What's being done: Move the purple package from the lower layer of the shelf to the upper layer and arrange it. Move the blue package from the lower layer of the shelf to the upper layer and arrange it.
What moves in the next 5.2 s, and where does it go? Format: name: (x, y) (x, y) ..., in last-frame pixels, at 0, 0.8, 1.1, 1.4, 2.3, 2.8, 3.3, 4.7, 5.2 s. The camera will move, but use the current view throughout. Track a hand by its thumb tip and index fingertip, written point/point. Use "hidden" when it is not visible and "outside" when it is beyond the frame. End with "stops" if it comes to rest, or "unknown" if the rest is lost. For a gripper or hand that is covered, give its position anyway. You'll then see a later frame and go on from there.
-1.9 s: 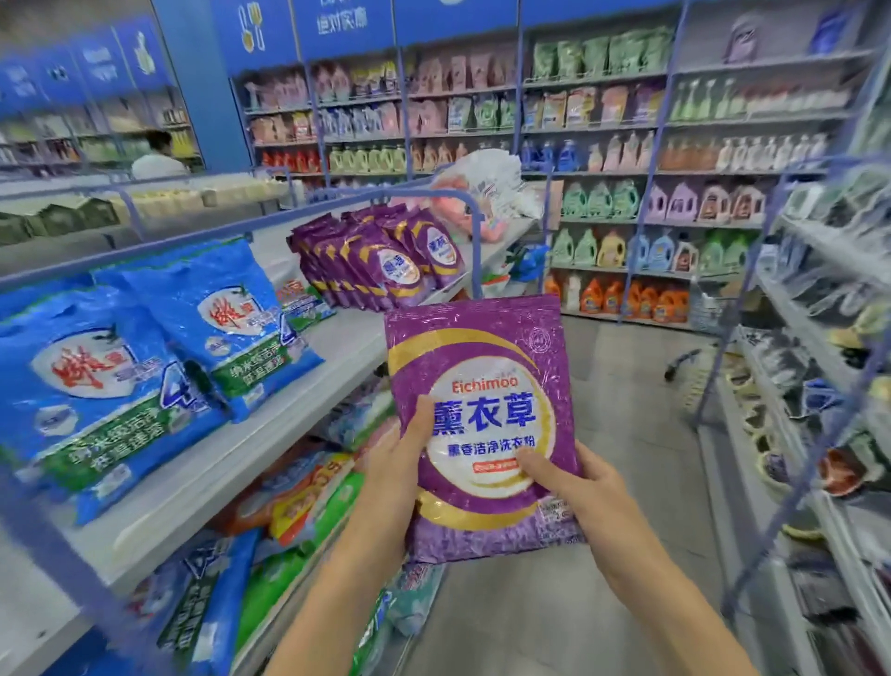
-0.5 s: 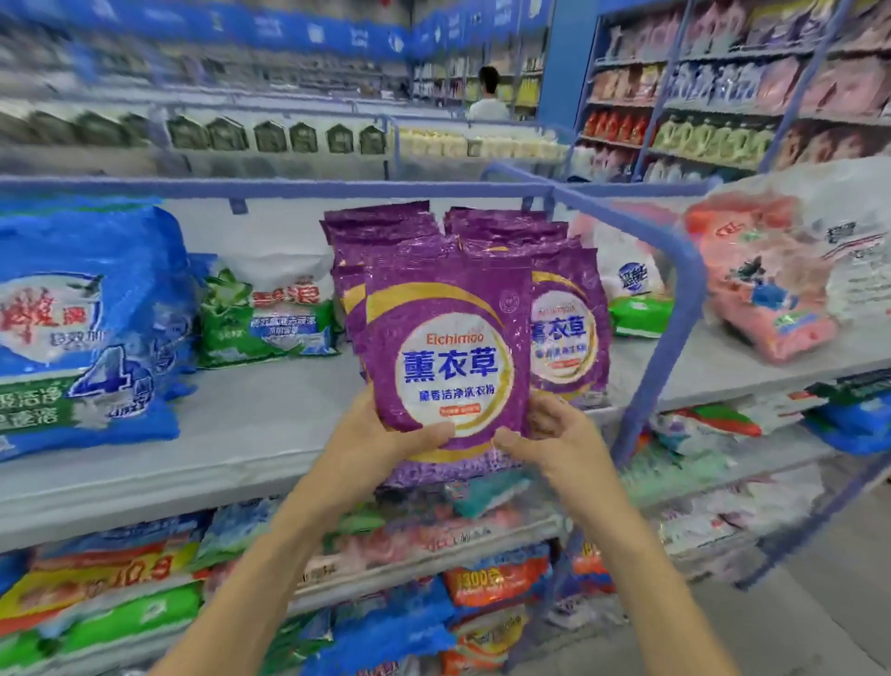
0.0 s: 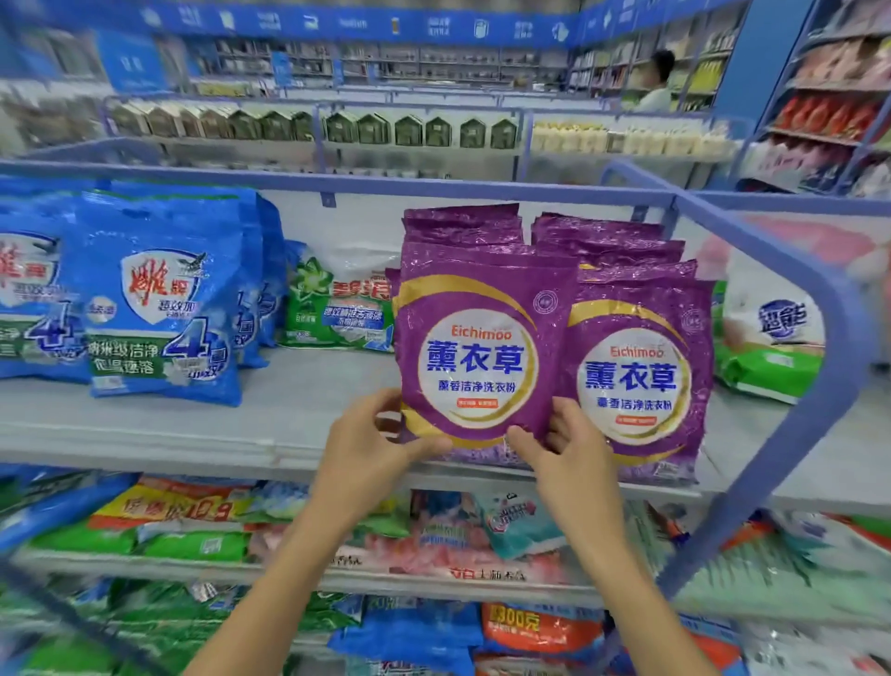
purple Eichimoo detergent bag: (479, 355) (473, 362) (471, 365) (474, 367) (474, 334) stops
blue Diao detergent bag: (63, 509) (63, 509) (63, 509) (63, 509) (63, 509) (63, 509) (63, 509) (49, 477) (67, 479)
left hand: (455, 445)/(427, 398) (444, 417)/(416, 411) (441, 404)/(412, 423) (439, 375)/(424, 388) (420, 452)/(401, 416) (173, 640)/(151, 580) outside (33, 507)/(17, 503) (30, 510)/(9, 494)
right hand: (507, 432)/(523, 416) (500, 415)/(521, 390) (505, 415)/(515, 405) (519, 395)/(525, 439) (522, 476)/(531, 430) (308, 624)/(338, 543) outside (91, 468)/(138, 456) (82, 486)/(101, 471)

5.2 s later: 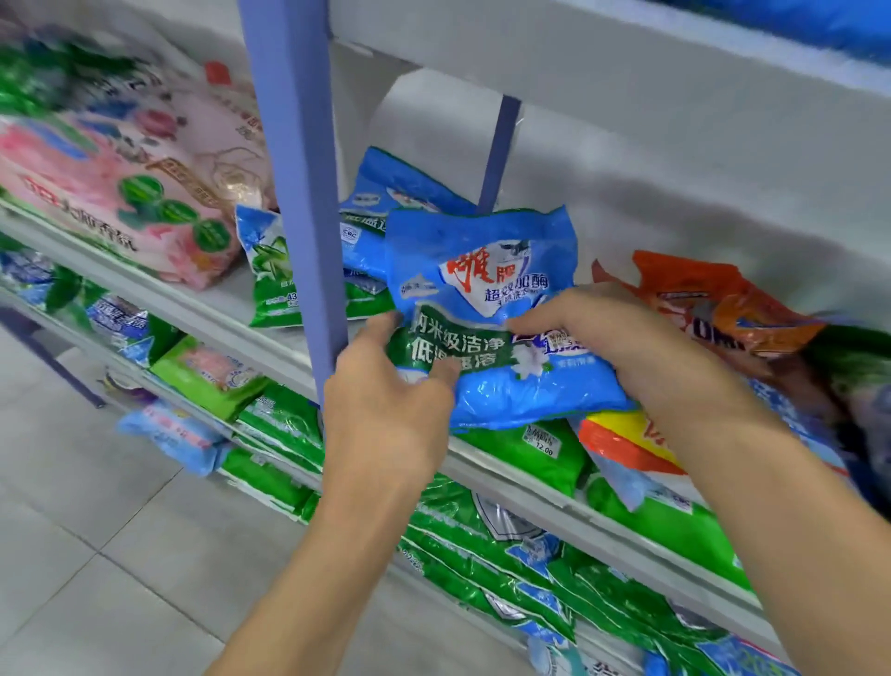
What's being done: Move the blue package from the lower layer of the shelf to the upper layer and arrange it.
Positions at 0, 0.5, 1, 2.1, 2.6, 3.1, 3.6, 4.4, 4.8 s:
blue Diao detergent bag: (498, 314) (529, 497) outside outside outside (684, 8) (687, 15) outside outside
left hand: (453, 349)/(404, 303) outside/(457, 549) unknown
right hand: (501, 333)/(514, 317) (619, 649)/(619, 418) unknown

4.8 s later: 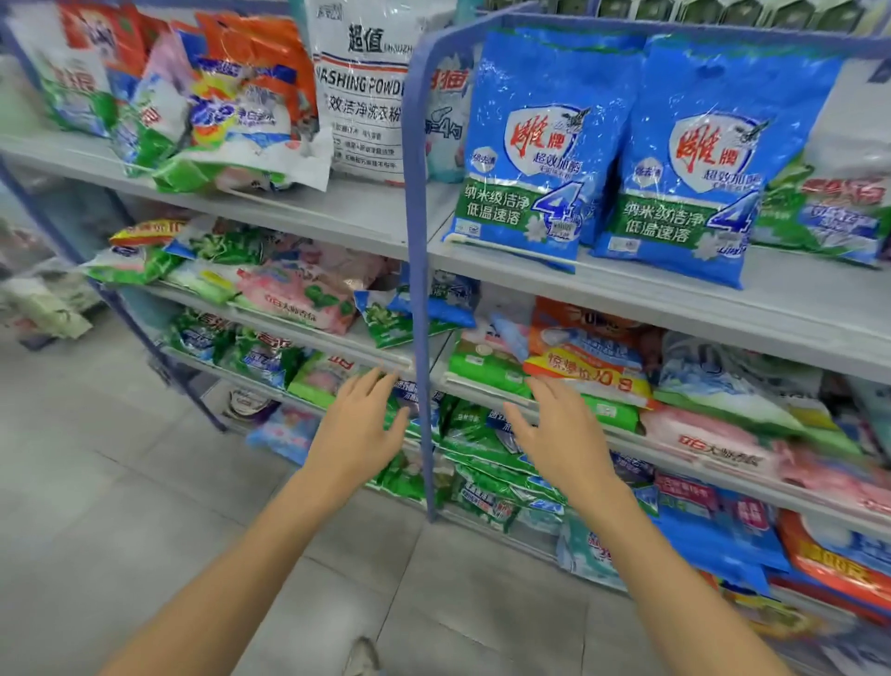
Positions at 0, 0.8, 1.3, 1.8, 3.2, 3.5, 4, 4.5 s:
blue Diao detergent bag: (440, 294) (440, 294) (440, 294) (433, 290) (337, 353) (406, 342) (568, 354) (688, 199)
left hand: (406, 411)/(390, 377) (288, 371)/(290, 349) (353, 315)/(355, 303) (419, 289)/(415, 292) (260, 357)/(297, 341) (327, 317)/(351, 305) (517, 300)/(532, 306) (648, 138)/(650, 142)
right hand: (509, 400)/(531, 373) (355, 362)/(383, 349) (374, 320)/(399, 310) (392, 326)/(416, 318) (318, 335)/(344, 336) (385, 335)/(411, 325) (621, 334)/(620, 322) (790, 142)/(781, 140)

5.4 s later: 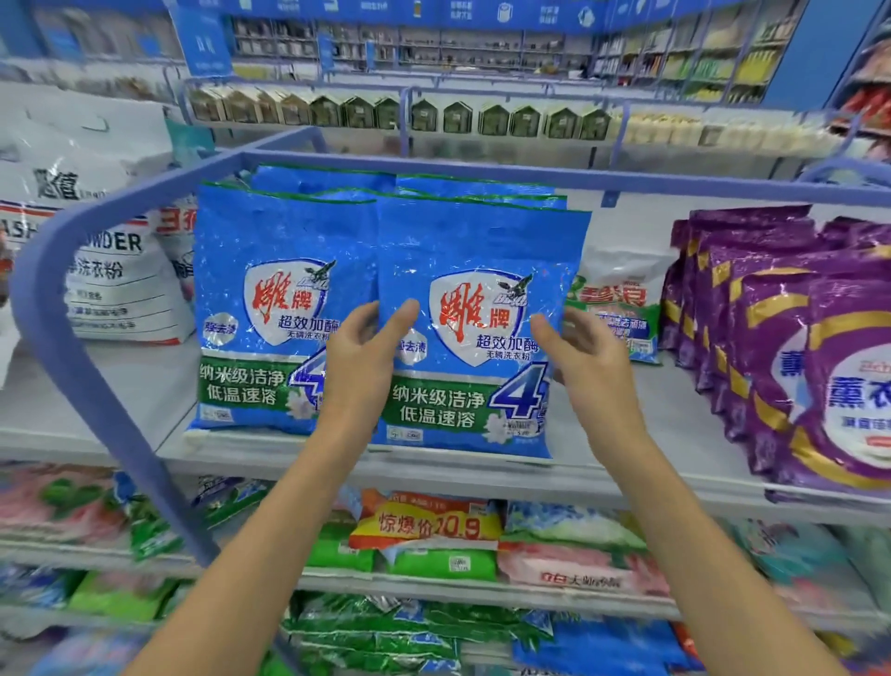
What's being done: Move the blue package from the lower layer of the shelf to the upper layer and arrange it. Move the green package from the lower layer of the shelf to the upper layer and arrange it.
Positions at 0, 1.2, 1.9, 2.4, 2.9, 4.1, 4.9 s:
green and white Ariel detergent bag: (188, 509) (188, 509) (188, 509) (188, 509) (188, 509) (77, 538) outside
left hand: (415, 311)/(394, 301) (383, 519)/(352, 457) outside outside (15, 599)/(24, 563) (30, 512)/(74, 508) outside
right hand: (532, 316)/(544, 312) (492, 515)/(522, 444) outside outside (77, 572)/(128, 535) (122, 506)/(135, 506) outside

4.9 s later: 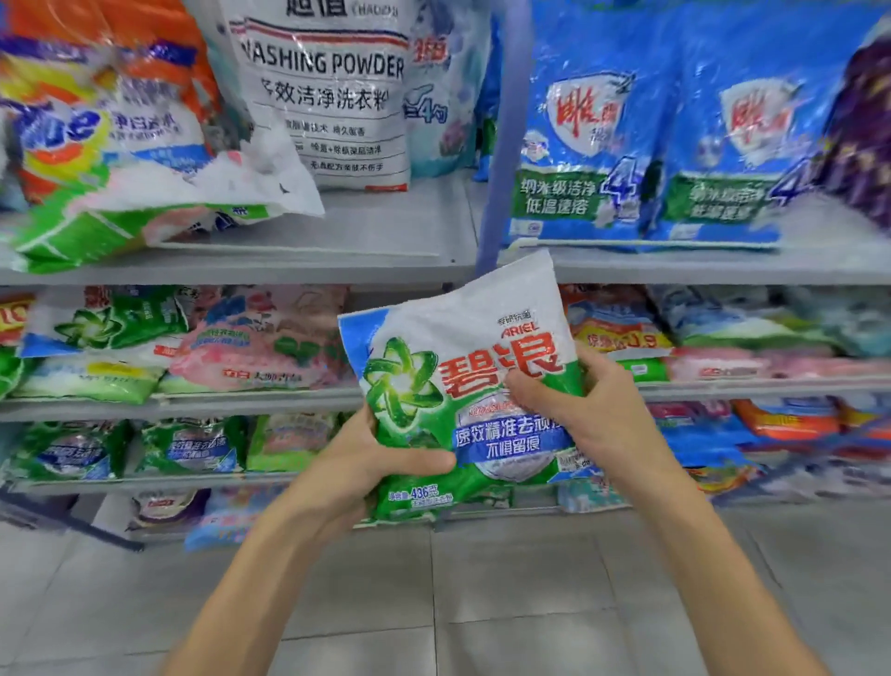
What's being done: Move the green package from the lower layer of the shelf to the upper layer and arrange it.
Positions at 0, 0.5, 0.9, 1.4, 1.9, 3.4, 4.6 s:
green and white Ariel detergent bag: (466, 390) (871, 381) outside outside (849, 136) (814, 128) (856, 140)
left hand: (454, 487)/(445, 409) (770, 342)/(778, 361) outside outside/(836, 132) (810, 87)/(787, 105) (761, 189)/(740, 175) outside
right hand: (510, 383)/(513, 358) outside outside outside (884, 122)/(863, 130) (816, 200)/(830, 173) outside

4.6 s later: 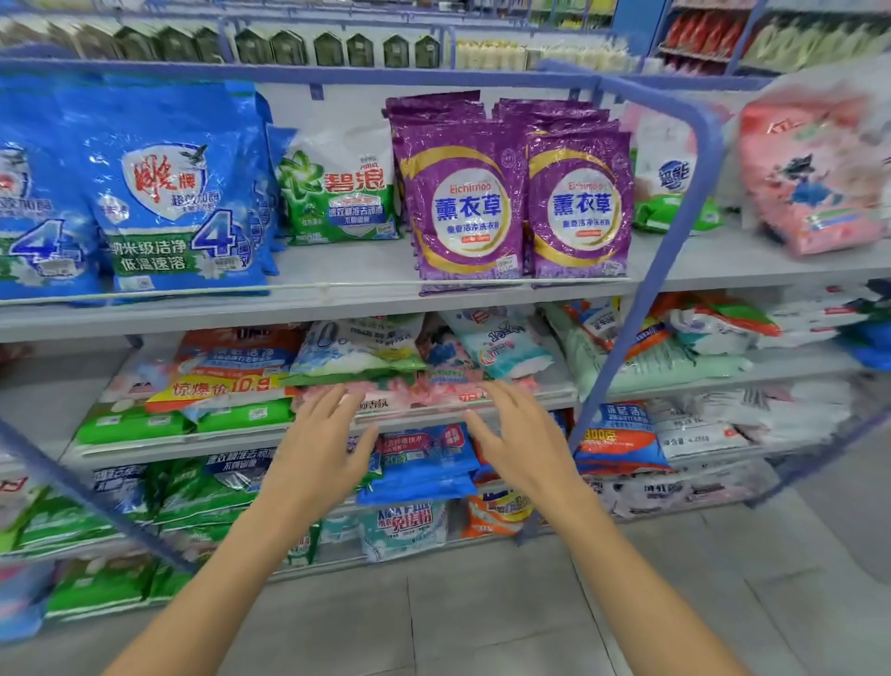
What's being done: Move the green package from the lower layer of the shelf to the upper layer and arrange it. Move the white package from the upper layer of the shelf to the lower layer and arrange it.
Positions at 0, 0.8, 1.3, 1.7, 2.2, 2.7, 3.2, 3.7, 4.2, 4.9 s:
white and green Chaoneng soap powder bag: (668, 174) (668, 174) (668, 174) (668, 174) (668, 174) (668, 174) (668, 174) (679, 173) (708, 184) (845, 244)
left hand: (375, 427)/(359, 390) (587, 464)/(571, 418) (762, 460)/(732, 419) (791, 425)/(757, 393) (785, 355)/(754, 334) (763, 336)/(727, 325) (806, 261)/(770, 246) (702, 181)/(645, 202) (734, 216)/(702, 215) outside/(861, 264)
right hand: (470, 409)/(487, 379) (690, 477)/(703, 452) (868, 473)/(865, 448) (878, 434)/(870, 416) (864, 358)/(855, 347) (825, 326)/(807, 320) (871, 253)/(833, 249) (712, 189)/(700, 203) (742, 218)/(711, 206) (883, 184)/(837, 191)

